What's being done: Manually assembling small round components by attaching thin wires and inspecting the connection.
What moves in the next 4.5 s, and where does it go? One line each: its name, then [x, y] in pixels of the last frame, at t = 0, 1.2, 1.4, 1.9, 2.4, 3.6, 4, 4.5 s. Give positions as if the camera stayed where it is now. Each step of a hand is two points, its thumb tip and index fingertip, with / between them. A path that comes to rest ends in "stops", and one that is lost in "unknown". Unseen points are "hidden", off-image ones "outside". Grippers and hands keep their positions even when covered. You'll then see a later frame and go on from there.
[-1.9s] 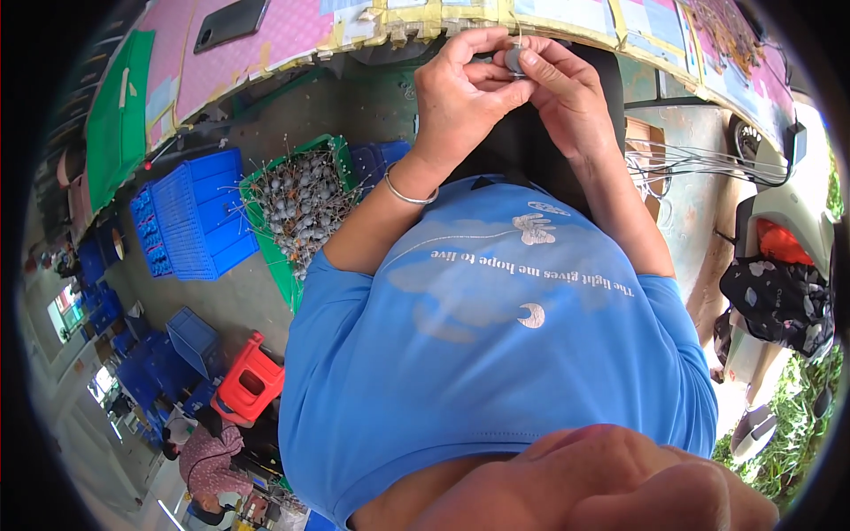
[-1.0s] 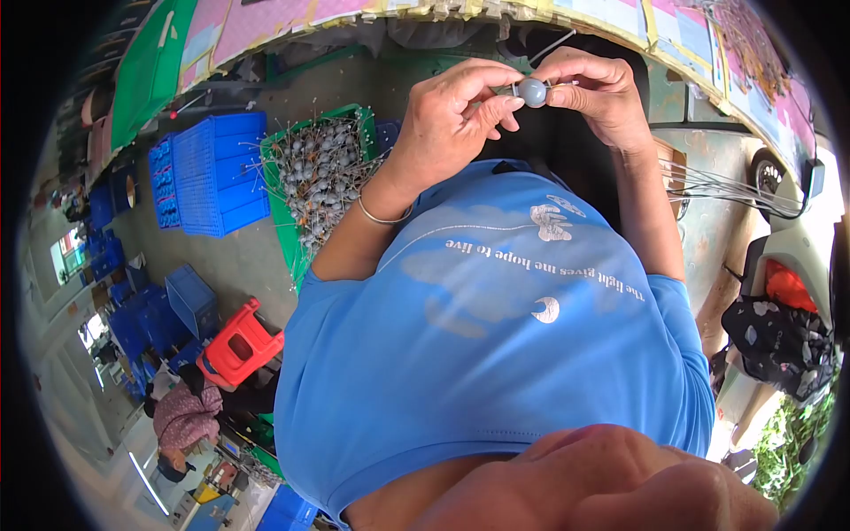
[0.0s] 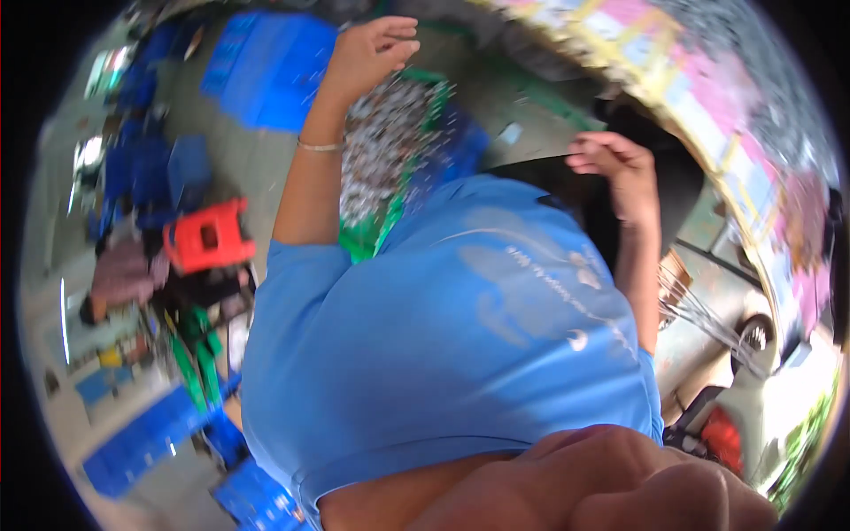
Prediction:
gray round plastic base: hidden [634, 20] [658, 67] [638, 145] [649, 132] [639, 179] [636, 164] [612, 135]
thin wire with orange end: hidden hidden [763, 178] [721, 129] [680, 144] [620, 241] [634, 228] [636, 196]
left hand: [428, 44]/[425, 26] [646, 27]/[646, 16] [660, 73]/[660, 62] [635, 156]/[648, 142] [645, 138]/[665, 123] [639, 162]/[650, 170] [636, 154]/[647, 155] [609, 152]/[630, 129]
right hand: [593, 146]/[584, 140] [792, 270]/[789, 264] [768, 191]/[759, 184] [707, 152]/[695, 140] [662, 166]/[649, 152] [668, 161]/[655, 148] [664, 152]/[654, 141] [711, 102]/[712, 88]

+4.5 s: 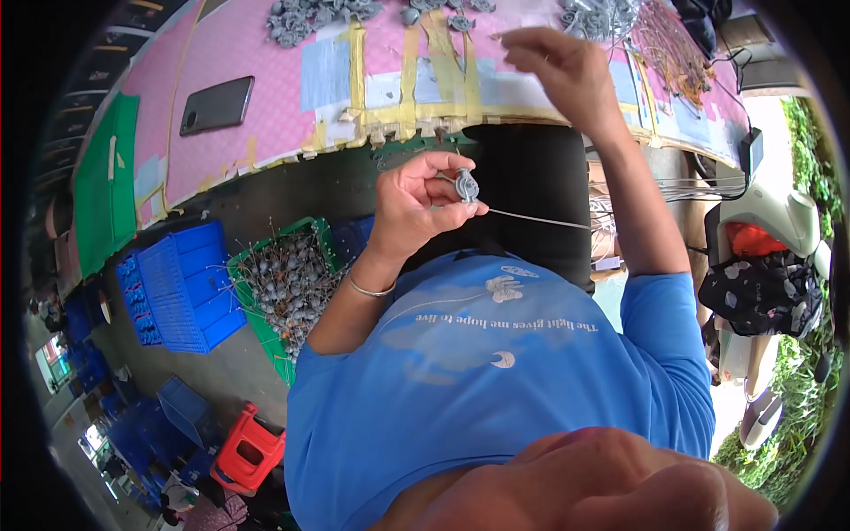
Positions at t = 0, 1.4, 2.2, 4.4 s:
thin wire with orange end: [525, 218] [505, 198] hidden hidden
gray domed plastic cap: hidden [480, 67] [477, 174] hidden
left hand: [475, 205]/[475, 165] [465, 197]/[454, 158] [476, 187]/[472, 158] [419, 19]/[417, 7]
right hand: [517, 58]/[506, 42] [499, 72]/[499, 49] [491, 188]/[482, 169] [575, 98]/[578, 94]

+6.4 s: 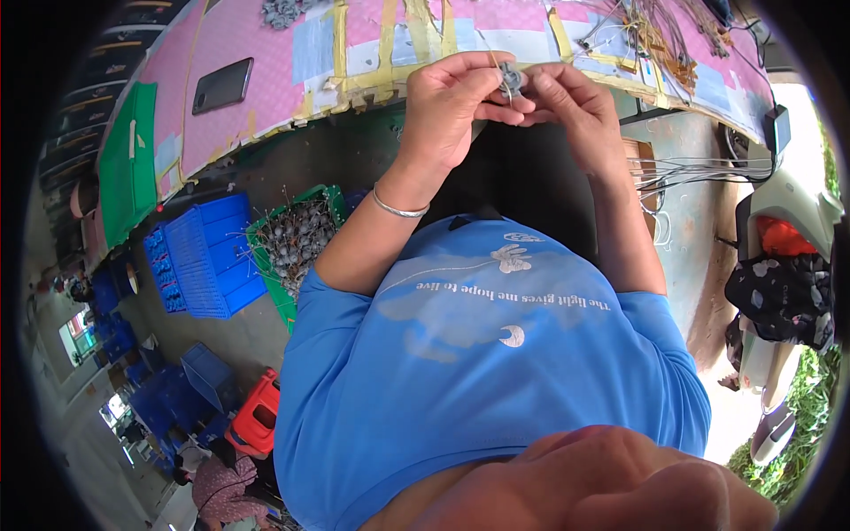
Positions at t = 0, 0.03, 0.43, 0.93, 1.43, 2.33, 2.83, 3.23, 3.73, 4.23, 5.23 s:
gray round plastic base: [511, 81] [520, 87] [543, 108] [539, 109] [490, 139] [482, 176] [481, 174] [487, 148] [439, 118] [446, 128] [461, 111]
thin wire with orange end: [507, 90] [515, 96] [559, 76] [548, 77] [484, 65] [483, 128] [469, 133] [471, 109] hidden hidden [464, 84]
gray domed plastic cap: hidden hidden hidden hidden hidden hidden hidden outside outside [451, 124] [464, 108]
left hand: [493, 70]/[505, 61] [499, 71]/[512, 63] [533, 94]/[545, 91] [524, 89]/[542, 86] [495, 165]/[488, 102] [478, 201]/[487, 164] [484, 197]/[485, 163] [492, 173]/[491, 136] [454, 138]/[437, 100] [451, 148]/[438, 106] [474, 129]/[453, 86]
right hand: [535, 89]/[520, 84] [541, 77]/[524, 74] [596, 47]/[569, 40] [561, 62]/[544, 61] [492, 84]/[480, 93] outside outside outside outside [467, 131]/[453, 113] [473, 101]/[457, 96]

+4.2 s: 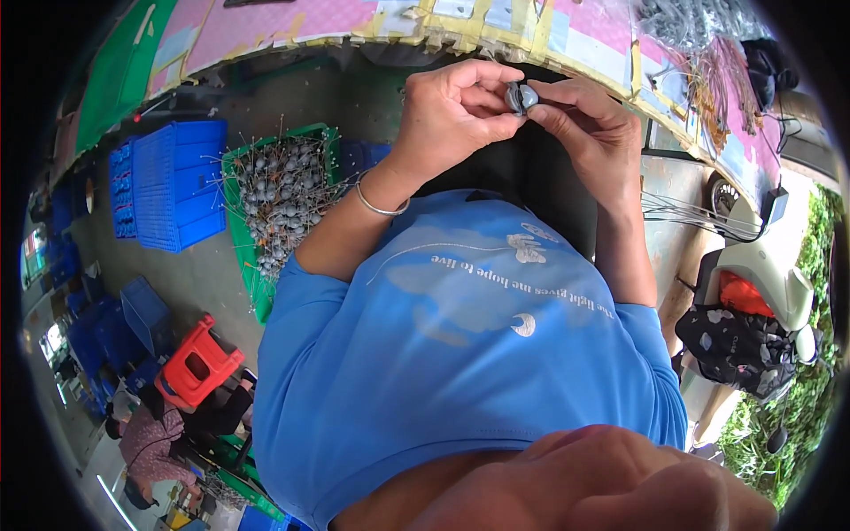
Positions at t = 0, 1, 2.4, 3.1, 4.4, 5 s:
gray round plastic base: [515, 98] [532, 89] hidden hidden hidden hidden
gray round plastic base: hidden hidden hidden [541, 19] [520, 67] [541, 128]
thin wire with orange end: hidden hidden hidden [635, 69] [511, 107] [553, 152]
left hand: [512, 119]/[516, 75] [538, 110]/[534, 64] outside [554, 38]/[550, 17] [507, 61]/[523, 55] [535, 106]/[550, 105]
right hand: [541, 109]/[534, 88] [549, 85]/[532, 74] [642, 88]/[652, 78] [636, 76]/[650, 65] [531, 126]/[551, 92] [574, 96]/[557, 95]

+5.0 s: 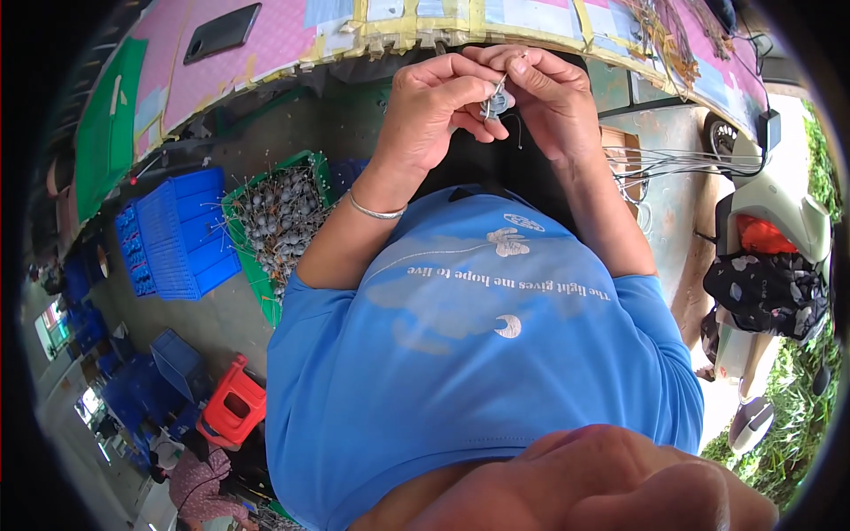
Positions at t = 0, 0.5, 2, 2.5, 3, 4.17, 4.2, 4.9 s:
gray round plastic base: [497, 102] [500, 81] [463, 110] [444, 69] [453, 77] [476, 69] [480, 71] [322, 154]
thin wire with orange end: [515, 122] [518, 120] [502, 109] hidden hidden [491, 38] [483, 42] [343, 124]
gray domed plastic cap: hidden hidden hidden [457, 46] [464, 72] [479, 64] [483, 68] [326, 152]
left hand: [483, 82]/[499, 77] [499, 103]/[496, 60] [471, 131]/[466, 92] [459, 90]/[441, 49] [459, 96]/[446, 53] [486, 83]/[474, 60] [485, 86]/[474, 64] [322, 167]/[317, 155]
right hand: [520, 62]/[502, 65] [499, 56]/[483, 56] outside [475, 52]/[467, 32] [479, 81]/[471, 61] [503, 54]/[492, 46] [507, 51]/[496, 44] [472, 86]/[468, 72]

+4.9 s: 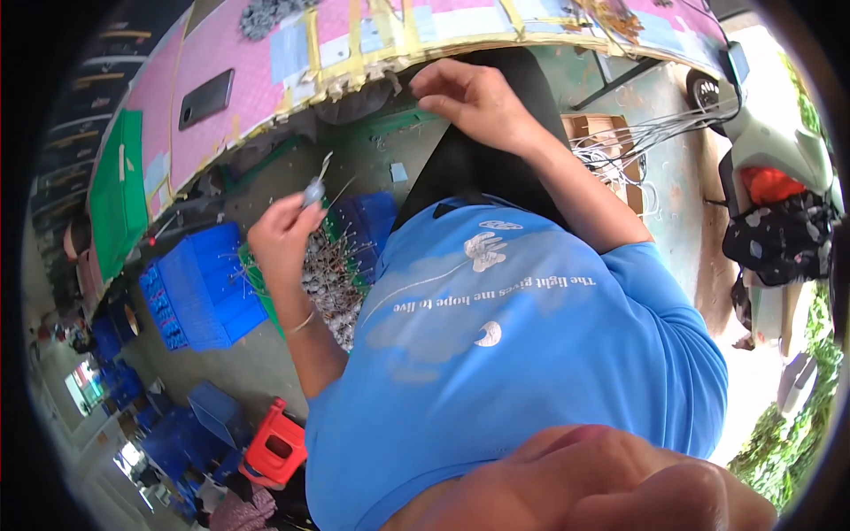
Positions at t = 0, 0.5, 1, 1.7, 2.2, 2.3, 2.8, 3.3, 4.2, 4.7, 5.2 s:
gray round plastic base: hidden hidden hidden outside [427, 49] [428, 59] [424, 78] [461, 115] [458, 119] [443, 137] [468, 150]
thin wire with orange end: hidden hidden hidden [531, 1] [506, 23] [482, 30] [494, 101] [510, 159] [504, 135] [489, 159] [511, 184]
left hand: [313, 206]/[308, 195] [284, 239]/[269, 228] [333, 76]/[330, 51] outside [429, 51]/[427, 37] [431, 66]/[430, 46] [406, 75]/[422, 58] [446, 106]/[459, 96] [461, 139]/[457, 101] [447, 155]/[444, 124] [467, 169]/[472, 139]
right hand: [428, 103]/[421, 91] [634, 57]/[636, 43] outside [519, 37]/[516, 37] [494, 53]/[489, 53] [477, 65]/[471, 64] [456, 117]/[453, 111] [475, 69]/[459, 78] outside outside outside

